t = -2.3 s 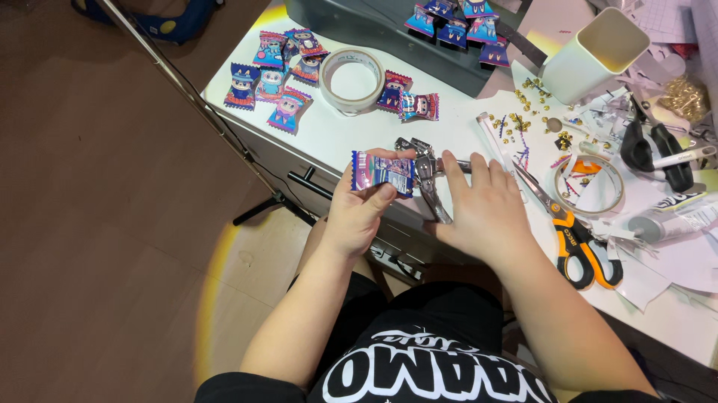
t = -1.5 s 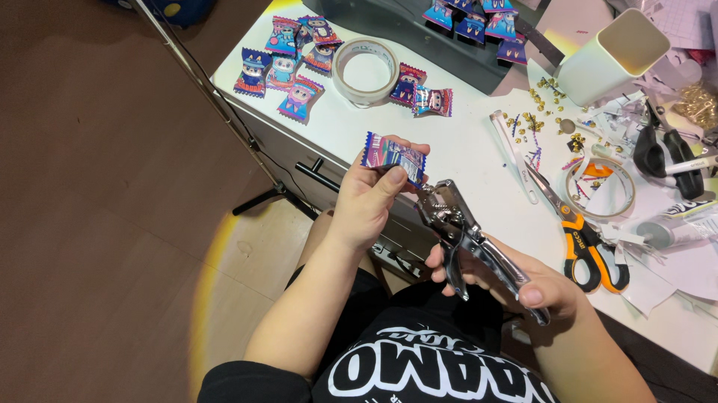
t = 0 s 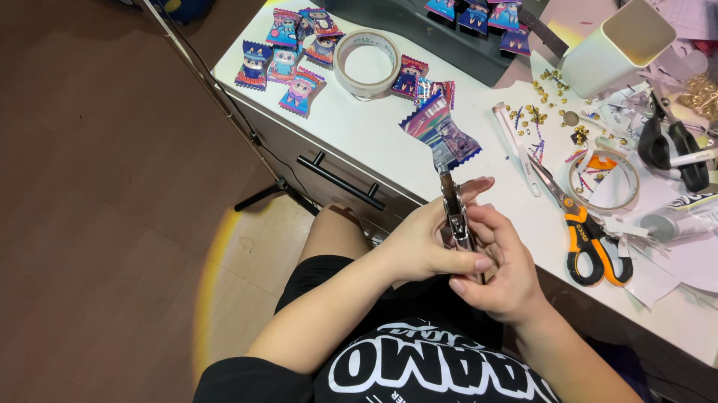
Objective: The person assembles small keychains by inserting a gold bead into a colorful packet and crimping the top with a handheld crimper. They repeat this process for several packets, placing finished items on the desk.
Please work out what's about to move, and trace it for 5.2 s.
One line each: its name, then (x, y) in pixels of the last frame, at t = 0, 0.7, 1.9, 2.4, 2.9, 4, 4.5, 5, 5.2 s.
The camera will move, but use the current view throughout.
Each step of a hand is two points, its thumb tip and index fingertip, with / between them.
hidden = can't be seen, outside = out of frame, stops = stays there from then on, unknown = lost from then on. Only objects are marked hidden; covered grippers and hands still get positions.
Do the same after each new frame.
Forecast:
chrome handheld crimper: (454, 213) (479, 216) (481, 250) (465, 226) (443, 231) (459, 208) (454, 182) (457, 159) (457, 159)
dark blue cartoon packet: (441, 133) (481, 148) (472, 189) (458, 156) (420, 155) (417, 116) (446, 66) (435, 72) (435, 72)
left hand: (488, 263)/(489, 178) (497, 273)/(497, 199) (491, 296)/(494, 236) (487, 279)/(481, 235) (419, 186)/(419, 131) (427, 133)/(416, 91) (437, 80)/(434, 35) (364, 96)/(353, 74) (311, 110)/(288, 89)
right hand: (447, 287)/(468, 209) (435, 274)/(433, 227) (447, 279)/(445, 255) (438, 273)/(436, 254) (450, 304)/(422, 246) (464, 289)/(479, 206) (462, 250)/(486, 177) (451, 229)/(486, 162) (448, 225)/(483, 163)

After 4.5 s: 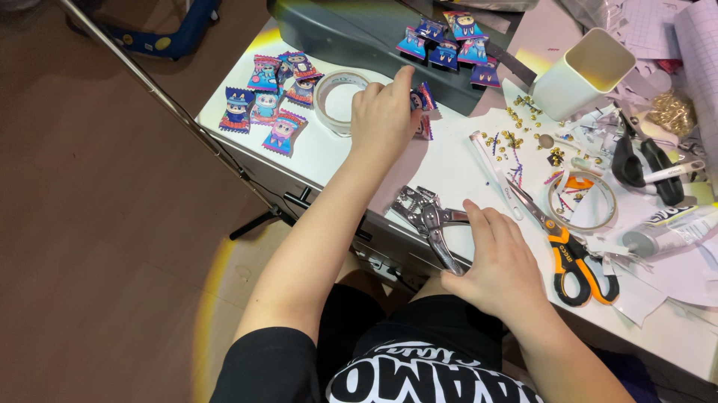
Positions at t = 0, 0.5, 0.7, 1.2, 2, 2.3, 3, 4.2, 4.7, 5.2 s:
chrome handheld crimper: (431, 219) (432, 197) stops
pink and light blue cartoon packet: (284, 132) (284, 132) (285, 130) (336, 161) (442, 246) (436, 231) (442, 247) (421, 284) (383, 226) (372, 213)
left hand: (415, 111)/(408, 70) (344, 133)/(331, 113) (294, 148)/(270, 130) (335, 173)/(324, 142) (429, 258)/(424, 254) (429, 246)/(424, 249) (430, 260)/(429, 252) (424, 310)/(434, 272) (405, 238)/(405, 229) (390, 232)/(388, 241)
right hand: (450, 276)/(467, 203) (438, 255)/(467, 188) (435, 252)/(464, 190) (437, 240)/(462, 184) (456, 246)/(465, 220) (447, 255)/(464, 213) (446, 262)/(444, 261) (439, 287)/(441, 297) (426, 252)/(426, 241) (428, 238)/(454, 176)

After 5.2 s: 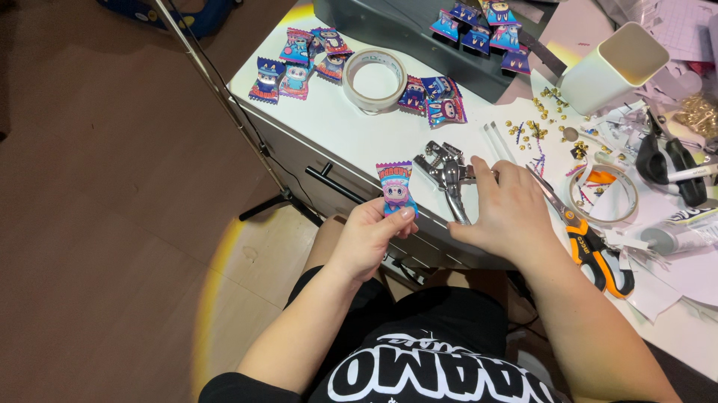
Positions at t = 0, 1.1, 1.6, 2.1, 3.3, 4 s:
chrome handheld crimper: (452, 177) (482, 249) (486, 248) (487, 249) (476, 255) (488, 251)
pink and light blue cartoon packet: (396, 190) (450, 187) (461, 194) (461, 196) (466, 196) (455, 174)
left hand: (413, 210)/(409, 219) (428, 189)/(423, 220) (438, 196)/(434, 226) (438, 199)/(436, 228) (445, 199)/(431, 228) (437, 192)/(423, 215)
right hand: (447, 222)/(478, 162) (542, 315)/(457, 250) (559, 304)/(479, 272) (556, 308)/(479, 272) (494, 319)/(448, 267) (517, 317)/(460, 250)

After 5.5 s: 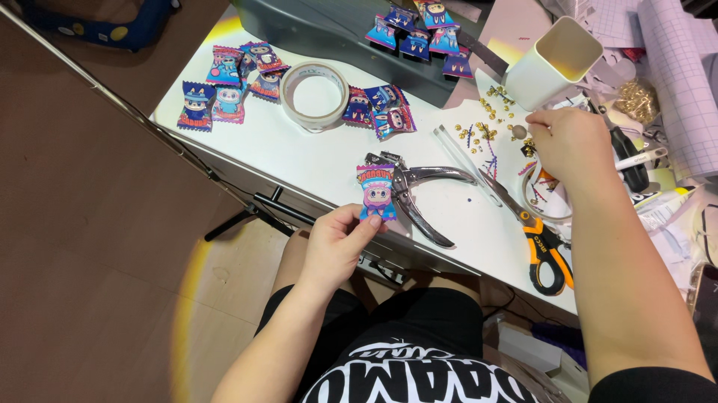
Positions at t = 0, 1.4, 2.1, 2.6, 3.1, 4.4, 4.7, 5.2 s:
pink and light blue cartoon packet: (377, 193) (378, 194) (380, 200) (379, 201) (379, 202) (360, 201) stops
white square plastic cup: (553, 64) (553, 64) (553, 64) (553, 64) (553, 64) (537, 87) stops
left hand: (379, 217)/(384, 224) (378, 220)/(384, 224) (382, 224)/(386, 229) (381, 225)/(386, 234) (379, 226)/(385, 234) (362, 226)/(369, 230) stops
right hand: (541, 124)/(528, 121) (565, 146)/(552, 134) (562, 125)/(547, 113) (575, 151)/(569, 136) (572, 105)/(556, 105) (553, 85)/(535, 83) (561, 95)/(563, 83) (572, 81)/(570, 89)

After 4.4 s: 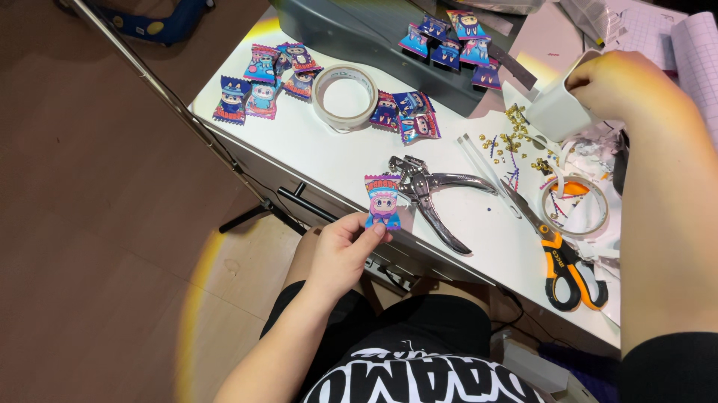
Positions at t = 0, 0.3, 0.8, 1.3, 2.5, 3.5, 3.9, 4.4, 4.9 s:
pink and light blue cartoon packet: (383, 203) (381, 202) (381, 204) (394, 203) (397, 208) (402, 208) (408, 201) (422, 221) (431, 229)
white square plastic cup: (564, 103) (566, 105) (566, 105) (583, 99) stops
small gold eyelet bead: hidden hidden hidden hidden hidden (539, 148) (439, 231) (429, 236) hidden
left hand: (383, 227)/(388, 231) (381, 225)/(386, 231) (381, 227)/(386, 232) (394, 226)/(399, 233) (396, 231)/(400, 236) (400, 231)/(405, 237) (410, 224)/(411, 229) (419, 240)/(417, 240) (421, 250)/(419, 246)
right hand: (581, 102)/(563, 99) (589, 112)/(591, 101) (600, 99)/(597, 106) (541, 150)/(534, 150) (553, 144)/(532, 145) (555, 148)/(543, 148) (445, 232)/(441, 228) (437, 237)/(437, 235) (435, 246)/(438, 242)

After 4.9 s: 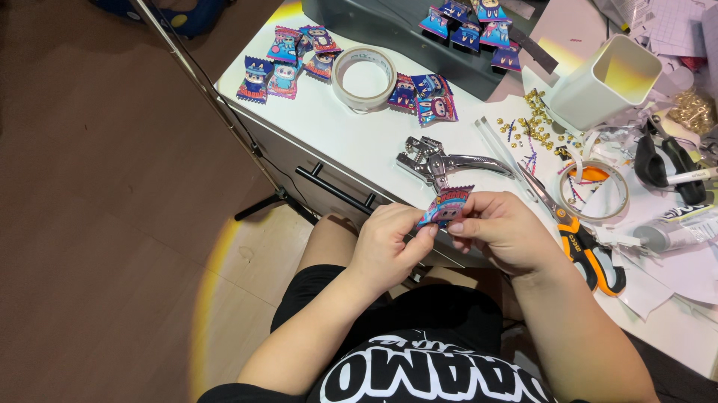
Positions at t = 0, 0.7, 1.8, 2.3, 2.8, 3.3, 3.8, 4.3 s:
chrome handheld crimper: (439, 166) (439, 166) (440, 185) (440, 261) (431, 262) (430, 261) (439, 263) (444, 263)
pink and light blue cartoon packet: (445, 208) (445, 203) (375, 181) (385, 179) (400, 189) (404, 189) (409, 194) (430, 187)
left hand: (435, 226)/(433, 224) (432, 219)/(432, 219) (368, 181)/(386, 173) (378, 179)/(398, 173) (397, 189)/(416, 186) (402, 192)/(416, 186) (407, 199)/(422, 191) (408, 224)/(452, 209)
right hand: (448, 226)/(451, 222) (442, 219)/(447, 214) (436, 231)/(461, 175) (487, 300)/(405, 264) (479, 295)/(400, 265) (478, 293)/(402, 266) (490, 296)/(411, 269) (464, 313)/(433, 278)

